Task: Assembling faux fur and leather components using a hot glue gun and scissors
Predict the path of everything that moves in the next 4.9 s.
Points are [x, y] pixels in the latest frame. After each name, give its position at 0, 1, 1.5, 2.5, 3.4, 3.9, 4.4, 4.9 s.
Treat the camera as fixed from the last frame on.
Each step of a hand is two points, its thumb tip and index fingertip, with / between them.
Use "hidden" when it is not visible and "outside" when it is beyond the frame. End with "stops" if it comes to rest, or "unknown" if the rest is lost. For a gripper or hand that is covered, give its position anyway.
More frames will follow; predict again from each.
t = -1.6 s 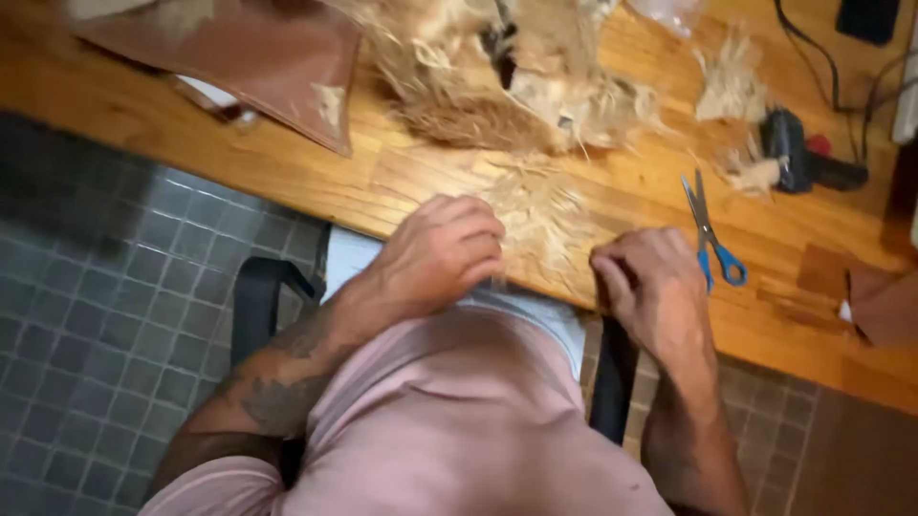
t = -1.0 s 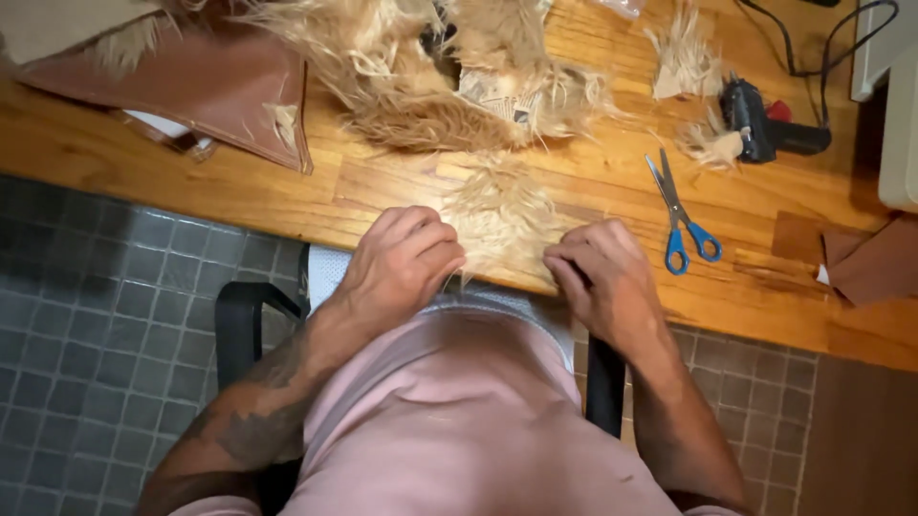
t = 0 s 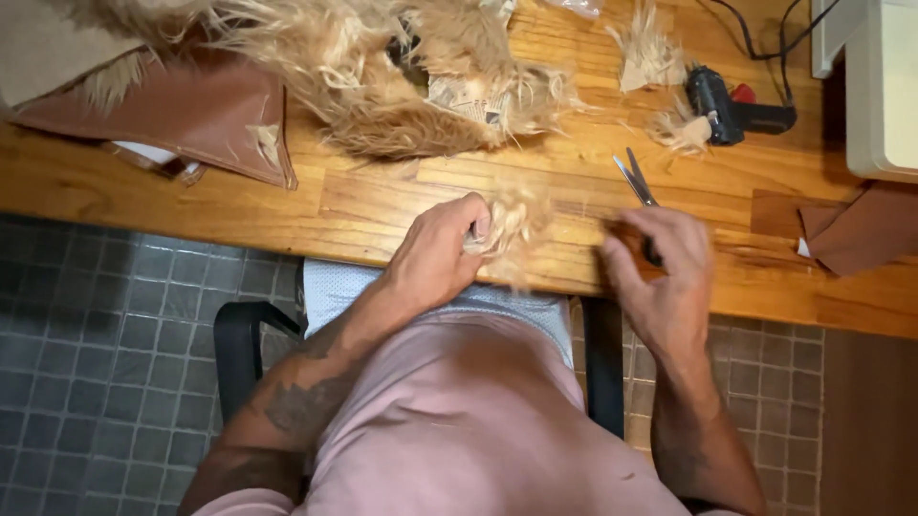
black hot glue gun: [726, 109] [723, 108] [848, 65] [743, 128] [744, 157] [585, 167] [518, 121] [493, 120]
fur-covered newspaper mask: [409, 83] [409, 83] [409, 83] [409, 83] [409, 83] [409, 83] [416, 66] [395, 73]
left hand: [481, 250]/[480, 233] [352, 156]/[363, 183] [414, 184]/[418, 184] [410, 209]/[422, 196] [436, 226]/[443, 215] [445, 144]/[432, 131] [437, 66]/[430, 55] [438, 62]/[426, 55]
right hand: [608, 243]/[620, 214] [754, 147]/[733, 76] [825, 91]/[870, 26] [734, 147]/[748, 115] [711, 163]/[713, 153] [565, 183]/[563, 169] [502, 135]/[490, 139] [478, 131]/[483, 159]

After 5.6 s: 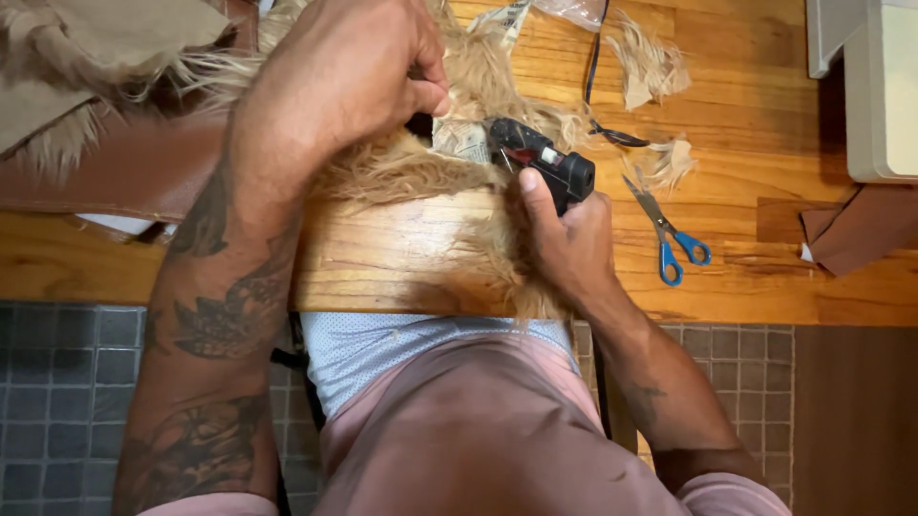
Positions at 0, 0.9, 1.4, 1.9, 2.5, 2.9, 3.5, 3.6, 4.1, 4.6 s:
black hot glue gun: [545, 158] [569, 161] [559, 164] [571, 165] [570, 169] [570, 172] [572, 170] [570, 171] [571, 158] [561, 154]
fur-covered newspaper mask: [423, 126] [419, 128] [419, 132] [419, 133] [417, 134] [419, 135] [433, 150] [435, 140] [430, 135] [422, 135]
left hand: [442, 107]/[432, 101] [442, 105]/[434, 102] [439, 105]/[429, 104] [440, 105]/[433, 98] [440, 106]/[430, 103] [438, 106]/[430, 102] [523, 106]/[522, 120] [533, 104]/[519, 108] [494, 67]/[507, 82] [502, 61]/[514, 73]
right hand: [529, 177]/[535, 207] [550, 183]/[581, 246] [544, 180]/[570, 224] [551, 186]/[584, 252] [551, 188]/[595, 254] [553, 189]/[599, 244] [552, 188]/[596, 236] [549, 187]/[596, 241] [556, 172]/[560, 191] [545, 170]/[576, 219]

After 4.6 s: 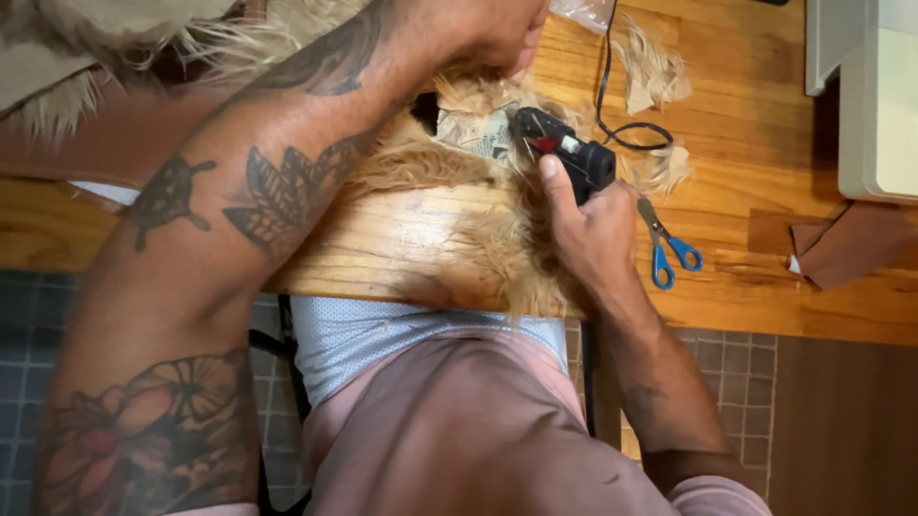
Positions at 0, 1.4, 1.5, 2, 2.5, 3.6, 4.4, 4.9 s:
small tan faux fur patch: [514, 254] [514, 254] [514, 254] [514, 254] [514, 254] [565, 270] [498, 238] [489, 216]
black hot glue gun: [565, 149] [522, 152] [543, 155] [567, 149] [556, 177] [710, 195] stops
fur-covered newspaper mask: [427, 123] [411, 125] [409, 123] [415, 119] [418, 122] [470, 96] stops
left hand: [511, 55]/[522, 67] [467, 89]/[480, 72] [462, 89]/[475, 72] [468, 87]/[476, 70] [475, 92]/[477, 73] [535, 253]/[522, 271] [496, 262]/[471, 235] [459, 223]/[459, 208]
right hand: [549, 163]/[577, 215] [507, 174]/[515, 198] [533, 179]/[540, 203] [560, 171]/[563, 195] [544, 203]/[574, 176] [560, 304]/[588, 201] [550, 233]/[553, 226] [541, 187]/[547, 171]

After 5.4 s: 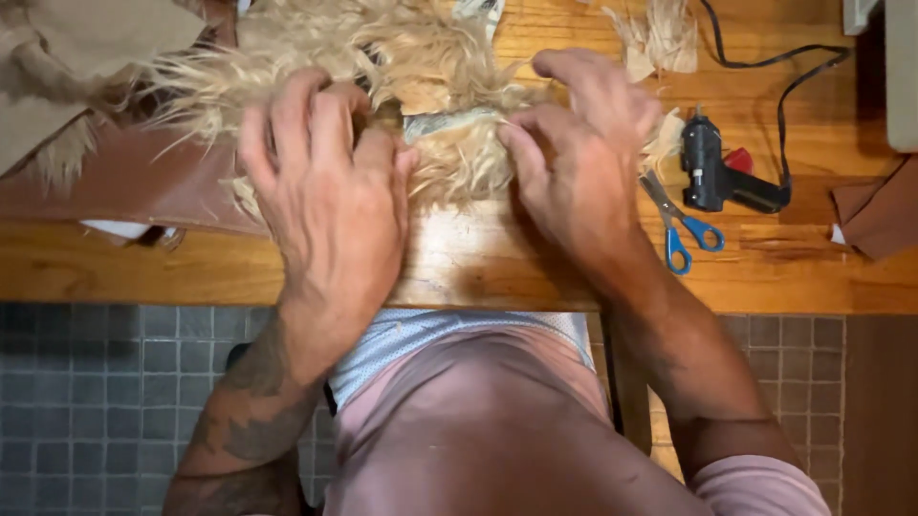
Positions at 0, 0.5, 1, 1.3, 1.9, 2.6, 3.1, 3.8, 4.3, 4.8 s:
small tan faux fur patch: [456, 158] [447, 149] [445, 148] [445, 147] [440, 148] [449, 154] [484, 144] [481, 144] [459, 145] [460, 148]
fur-covered newspaper mask: [380, 79] [378, 84] [389, 83] [398, 84] [397, 102] [389, 120] [340, 126] [339, 132] [326, 147] [341, 143]
left hand: [431, 147]/[384, 130] [427, 121]/[381, 108] [413, 104]/[376, 105] [407, 110]/[372, 107] [404, 116]/[374, 109] [426, 141]/[392, 87] [518, 190]/[475, 163] [465, 147]/[447, 150] [478, 168]/[450, 158] [453, 172]/[440, 166]
right hand: [499, 128]/[518, 126] [488, 105]/[504, 114] [496, 104]/[513, 110] [502, 102]/[527, 91] [489, 131]/[503, 69] [469, 153]/[549, 44] [559, 170]/[594, 106] [567, 193]/[556, 184] [480, 166]/[467, 113] [505, 158]/[474, 108]

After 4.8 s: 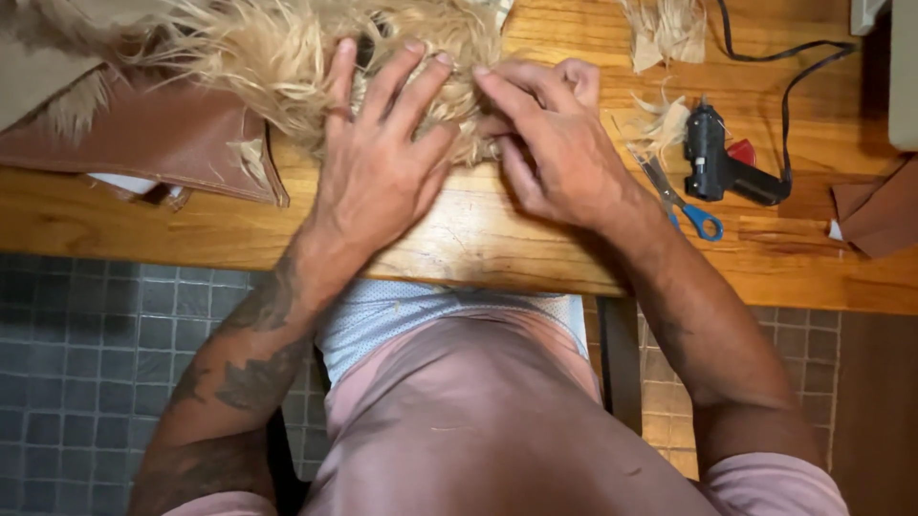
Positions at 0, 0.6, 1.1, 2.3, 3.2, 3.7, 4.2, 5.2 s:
small tan faux fur patch: [466, 118] [459, 133] [434, 105] [455, 99] [464, 111] [477, 123] [473, 121] [464, 78]
fur-covered newspaper mask: [351, 75] [346, 71] [370, 57] [396, 166] [409, 170] [415, 174] [410, 167] [371, 157]
left hand: [457, 142]/[446, 134] [476, 186]/[452, 113] [371, 123]/[410, 20] [428, 101]/[388, 133] [425, 129]/[401, 115] [438, 154]/[481, 55] [433, 164]/[481, 159] [419, 161]/[464, 110]
right hand: [510, 129]/[482, 72] [479, 152]/[470, 98] [476, 124]/[514, 28] [484, 122]/[518, 108] [500, 126]/[528, 117] [488, 133]/[521, 95] [488, 137]/[529, 71] outside

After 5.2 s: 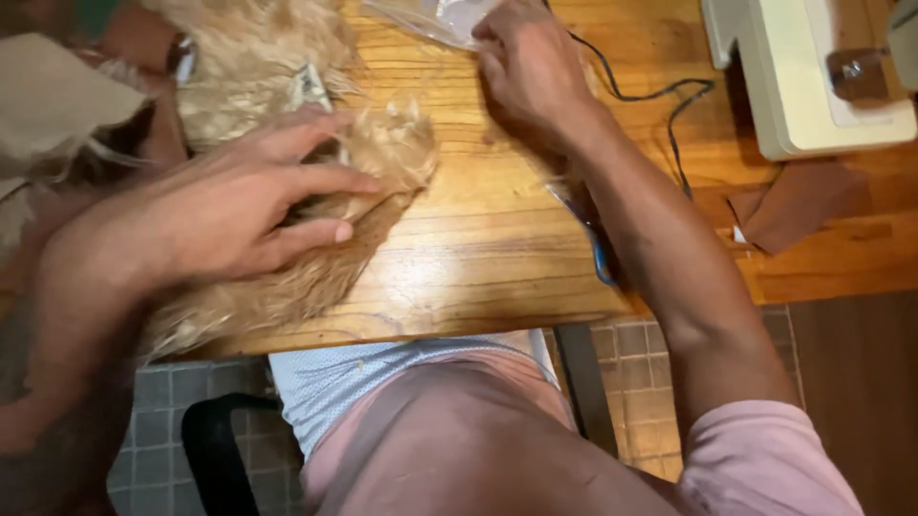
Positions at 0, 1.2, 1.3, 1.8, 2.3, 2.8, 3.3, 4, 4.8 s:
black hot glue gun: [620, 188] [620, 188] [620, 188] [620, 188] [620, 188] [620, 188] [620, 188] [633, 177] [568, 150]
long translucent glue stick: hidden hidden hidden hidden [654, 288] [786, 320] [704, 265] [674, 340] [744, 369]
clear printed plastic bag: [438, 20] outside outside outside stops
left hand: [345, 237]/[382, 183] [419, 12]/[416, 8] outside [286, 47]/[308, 27] [542, 357]/[552, 261] [609, 298]/[611, 294] [588, 226]/[586, 204] [625, 218]/[624, 204] [561, 199]/[585, 183]
right hand: [491, 44]/[482, 38] outside outside [379, 79]/[362, 63] [682, 210]/[693, 241] [730, 296]/[726, 297] [685, 224]/[673, 198] [639, 221]/[659, 198] [664, 260]/[677, 239]

